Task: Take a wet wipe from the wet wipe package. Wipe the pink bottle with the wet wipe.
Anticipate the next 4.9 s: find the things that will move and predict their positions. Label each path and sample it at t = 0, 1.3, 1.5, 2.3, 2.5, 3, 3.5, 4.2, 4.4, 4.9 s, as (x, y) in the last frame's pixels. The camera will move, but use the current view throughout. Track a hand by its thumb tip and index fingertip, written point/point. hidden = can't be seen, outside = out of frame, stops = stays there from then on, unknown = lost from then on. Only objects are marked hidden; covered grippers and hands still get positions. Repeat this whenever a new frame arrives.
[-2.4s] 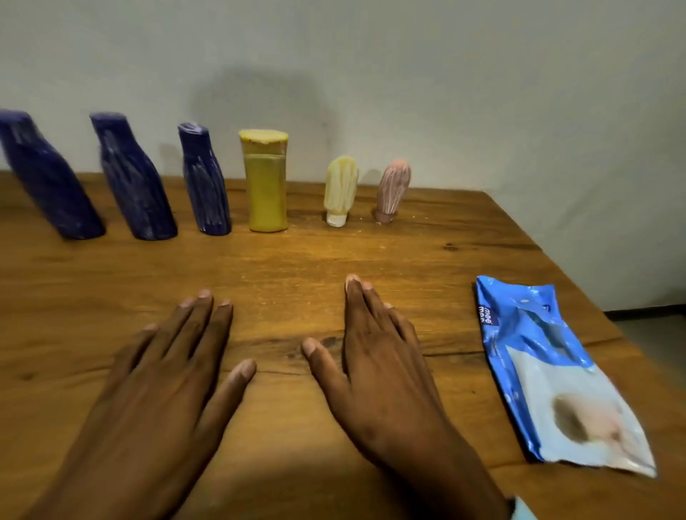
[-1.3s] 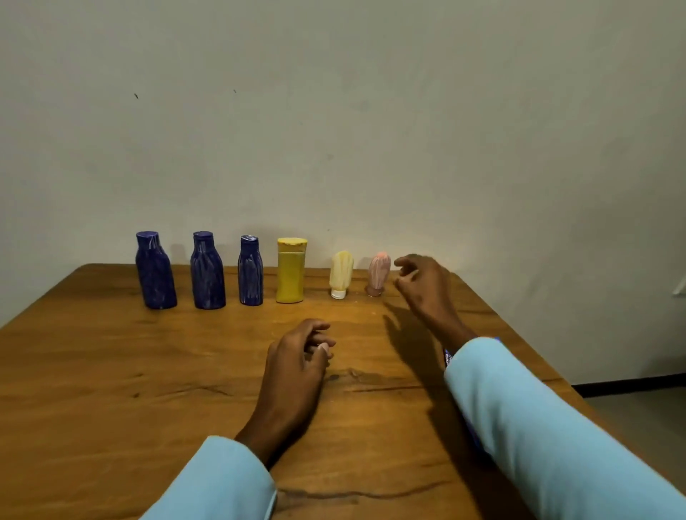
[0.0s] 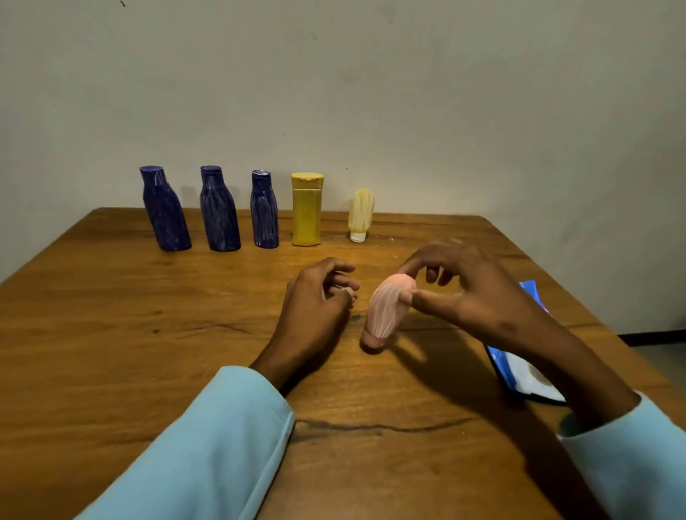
small pink bottle: (386, 311) (373, 333) (374, 334) (375, 333) (375, 333) (375, 334) (377, 335) (372, 333) (369, 334) (365, 331)
white wet wipe: hidden hidden hidden hidden hidden hidden (568, 279) (456, 427) (450, 433) (445, 410)
left hand: (345, 286)/(354, 262) (385, 292)/(387, 309) (391, 292)/(387, 309) (387, 288)/(387, 310) (387, 289)/(388, 312) (389, 286)/(386, 317) (389, 291)/(390, 322) (379, 288)/(384, 310) (383, 288)/(381, 306) (373, 295)/(375, 292)
right hand: (401, 290)/(400, 283) (534, 313)/(527, 315) (535, 319)/(532, 320) (526, 298)/(534, 309) (519, 297)/(528, 303) (523, 289)/(524, 293) (589, 241)/(580, 250) (476, 371)/(454, 347) (454, 408)/(449, 394) (463, 384)/(458, 385)

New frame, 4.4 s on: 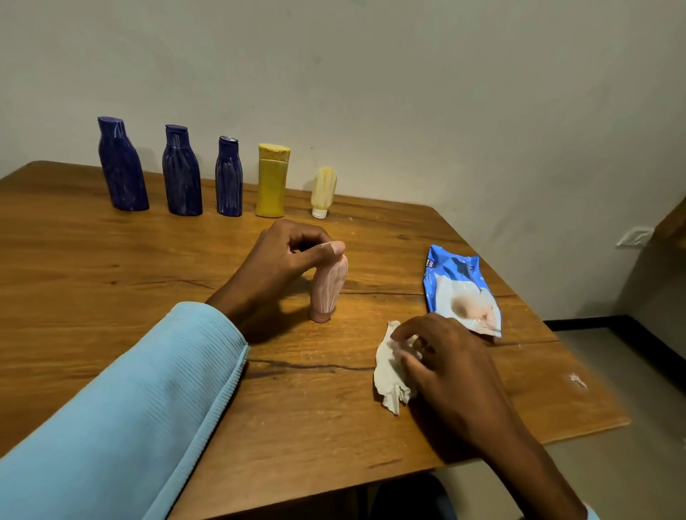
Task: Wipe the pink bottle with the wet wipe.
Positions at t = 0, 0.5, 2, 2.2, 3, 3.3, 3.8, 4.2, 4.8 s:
small pink bottle: (327, 287) (323, 286) (343, 291) (339, 286) (327, 274) (339, 284) (333, 278) (338, 282) (342, 283)
white wet wipe: (391, 367) (388, 345) (387, 266) (372, 270) (349, 269) (378, 270) (358, 266) (370, 263) (394, 257)
left hand: (341, 244)/(339, 261) (333, 252)/(334, 251) (326, 295)/(332, 257) (318, 286)/(323, 259) (323, 284)/(322, 261) (320, 285)/(319, 264) (320, 284)/(321, 263) (321, 283)/(322, 262) (311, 285)/(323, 258)
right hand: (396, 348)/(392, 336) (404, 325)/(400, 324) (386, 261)/(386, 244) (370, 275)/(371, 251) (345, 274)/(341, 256) (372, 271)/(374, 255) (357, 269)/(355, 250) (363, 267)/(367, 246) (395, 256)/(397, 235)

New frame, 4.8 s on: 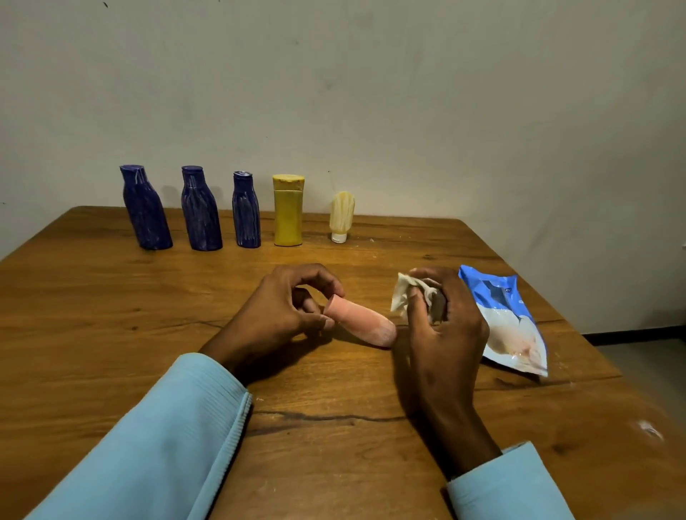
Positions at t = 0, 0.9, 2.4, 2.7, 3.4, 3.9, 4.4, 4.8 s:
small pink bottle: (360, 321) (357, 319) (347, 318) (361, 319) (357, 319) (356, 321) (360, 330) (361, 335)
white wet wipe: (414, 294) (389, 301) (362, 308) (393, 312) (381, 308) (382, 309) (403, 321) (420, 324)
left hand: (327, 323)/(338, 295) (338, 323)/(339, 297) (337, 326)/(335, 300) (333, 319)/(331, 302) (334, 319)/(327, 308) (326, 325)/(325, 310) (336, 344)/(330, 316) (342, 356)/(332, 323)
right hand: (415, 291)/(416, 268) (388, 308)/(383, 290) (361, 316)/(359, 297) (386, 317)/(389, 293) (373, 316)/(377, 296) (376, 318)/(379, 298) (397, 326)/(401, 309) (411, 323)/(415, 309)

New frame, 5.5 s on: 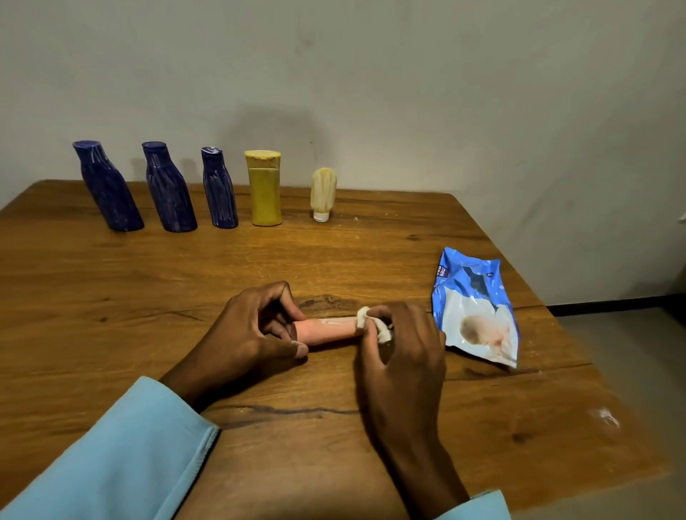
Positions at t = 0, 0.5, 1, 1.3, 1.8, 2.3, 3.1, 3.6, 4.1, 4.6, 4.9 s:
white wet wipe: (373, 324) (356, 332) (365, 328) (346, 328) (353, 326) (393, 313) (343, 316) (385, 310) (332, 312) (369, 315) (369, 325)
left hand: (309, 351)/(298, 320) (310, 347)/(298, 319) (308, 345)/(297, 318) (308, 340)/(296, 319) (303, 323)/(299, 315) (304, 325)/(297, 319) (308, 329)/(299, 318) (303, 313)/(298, 306) (302, 325)/(302, 310) (303, 327)/(299, 314) (303, 325)/(301, 308)
right hand: (366, 325)/(369, 313) (347, 334)/(348, 324) (356, 327)/(356, 320) (342, 331)/(342, 321) (343, 327)/(345, 316) (385, 311)/(387, 300) (337, 320)/(338, 309) (383, 311)/(382, 298) (342, 325)/(332, 300) (372, 318)/(370, 299) (367, 325)/(367, 312)

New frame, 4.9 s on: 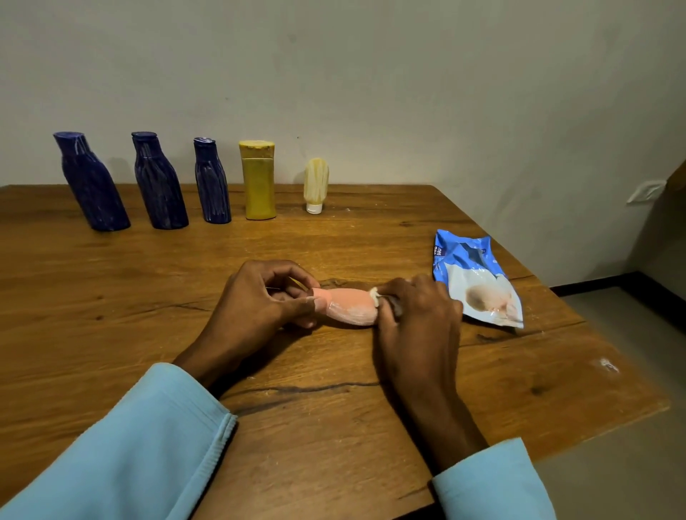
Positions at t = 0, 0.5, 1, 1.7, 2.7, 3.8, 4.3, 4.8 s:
small pink bottle: (347, 306) (347, 306) (332, 293) (327, 289) (305, 289) (331, 289) (331, 290) (320, 288)
white wet wipe: (383, 299) (399, 299) (387, 285) (387, 292) (331, 294) (397, 278) (389, 283) (330, 302)
left hand: (318, 303)/(314, 287) (318, 299)/(315, 287) (310, 269)/(306, 294) (308, 284)/(301, 294) (309, 292)/(298, 288) (309, 288)/(294, 285) (310, 290)/(297, 287) (310, 293)/(297, 289)
right hand: (381, 299)/(379, 286) (394, 295)/(392, 285) (389, 291)/(388, 269) (379, 291)/(383, 268) (321, 291)/(317, 286) (392, 274)/(392, 259) (385, 281)/(384, 271) (329, 294)/(329, 292)

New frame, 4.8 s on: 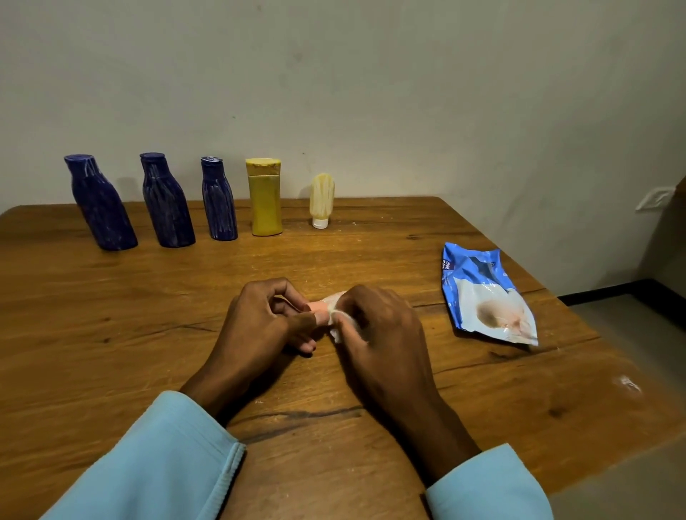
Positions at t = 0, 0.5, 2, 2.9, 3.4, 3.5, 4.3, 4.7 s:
small pink bottle: (329, 307) (332, 308) (345, 311) (348, 304) (349, 304) (348, 305) (342, 295) (347, 299)
white wet wipe: (340, 322) (342, 317) (379, 293) (405, 295) (401, 291) (386, 292) (348, 316) (378, 305)
left hand: (319, 313)/(306, 308) (316, 316)/(306, 307) (319, 327)/(309, 310) (311, 321)/(307, 305) (314, 319)/(310, 301) (316, 321)/(312, 302) (314, 312)/(308, 299) (319, 315)/(311, 302)
right hand: (338, 314)/(338, 312) (345, 314)/(344, 313) (377, 303)/(378, 300) (411, 287)/(412, 282) (410, 285)/(413, 277) (391, 292)/(392, 279) (355, 311)/(349, 302) (387, 300)/(380, 281)

